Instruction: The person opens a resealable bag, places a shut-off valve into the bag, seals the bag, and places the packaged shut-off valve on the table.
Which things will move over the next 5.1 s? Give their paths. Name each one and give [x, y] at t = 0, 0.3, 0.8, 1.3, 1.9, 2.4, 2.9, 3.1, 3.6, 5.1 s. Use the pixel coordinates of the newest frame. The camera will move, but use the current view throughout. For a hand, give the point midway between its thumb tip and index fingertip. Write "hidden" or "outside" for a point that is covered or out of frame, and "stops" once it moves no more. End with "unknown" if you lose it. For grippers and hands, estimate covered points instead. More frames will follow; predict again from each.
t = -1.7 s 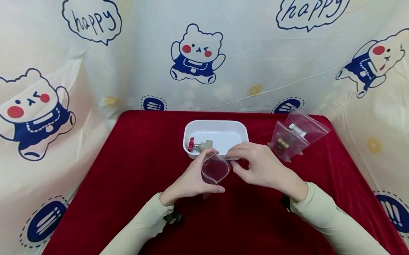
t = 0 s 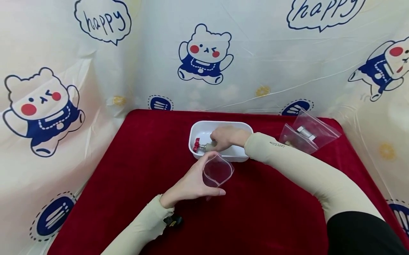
shut-off valve with red handwheel: [206, 147] [206, 147] [206, 147] [212, 145] [218, 146] [219, 148] [219, 148] [219, 147] [223, 143] [234, 136]
right hand: [209, 147] [210, 147] [209, 150] [213, 147] [219, 147] [220, 146] [221, 149] [220, 147] [218, 141] [229, 127]

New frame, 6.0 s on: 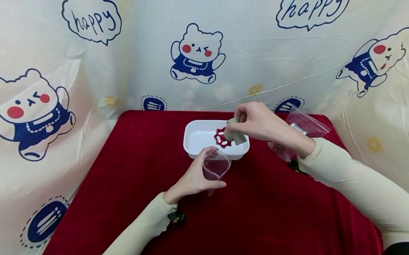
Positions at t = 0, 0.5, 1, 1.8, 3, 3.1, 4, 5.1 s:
clear resealable plastic bag: [216, 168] [217, 169] [217, 170] [218, 170] [220, 170] [220, 170] [218, 172] [218, 177]
shut-off valve with red handwheel: [230, 134] [229, 143] [226, 156] [222, 160] [220, 163] [220, 163] [217, 167] [215, 163]
left hand: [215, 165] [215, 164] [216, 164] [218, 164] [219, 162] [219, 162] [217, 160] [217, 153]
right hand: [226, 125] [225, 134] [222, 147] [218, 153] [215, 155] stops

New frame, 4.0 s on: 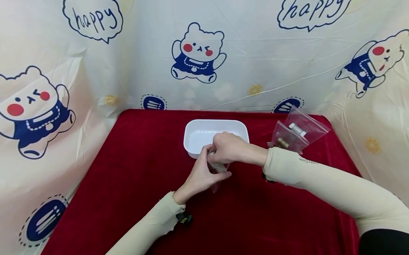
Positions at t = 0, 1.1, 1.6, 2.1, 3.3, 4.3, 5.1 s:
clear resealable plastic bag: [219, 171] [219, 176] [218, 179] [215, 179] [209, 172] [215, 170] [223, 170]
shut-off valve with red handwheel: [218, 166] [216, 162] hidden hidden [208, 169] [213, 170] [222, 170]
left hand: [218, 159] [217, 152] [216, 154] [214, 154] [200, 146] [196, 155] [202, 161]
right hand: [213, 156] [213, 155] [210, 157] [208, 159] [209, 171] [221, 169] [234, 162]

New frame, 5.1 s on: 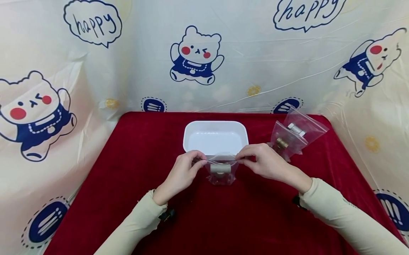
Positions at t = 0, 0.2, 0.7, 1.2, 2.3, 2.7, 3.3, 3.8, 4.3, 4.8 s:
right hand: [232, 162] [231, 159] [233, 155] [206, 159] [207, 162] [211, 161] [212, 161] [215, 161] [220, 161] [225, 160]

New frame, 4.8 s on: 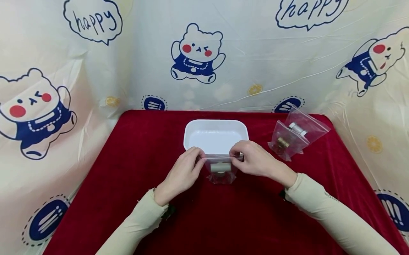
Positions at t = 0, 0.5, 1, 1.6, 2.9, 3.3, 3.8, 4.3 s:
clear resealable plastic bag: [221, 169] [221, 169] [222, 169] [221, 169] [221, 171] [225, 170] [235, 167] [247, 163]
shut-off valve with red handwheel: [220, 169] [221, 169] [221, 169] [220, 169] [221, 171] [225, 170] [236, 167] [248, 163]
right hand: [226, 159] [231, 159] [235, 160] [214, 160] [216, 163] [221, 163] [233, 159] [247, 156]

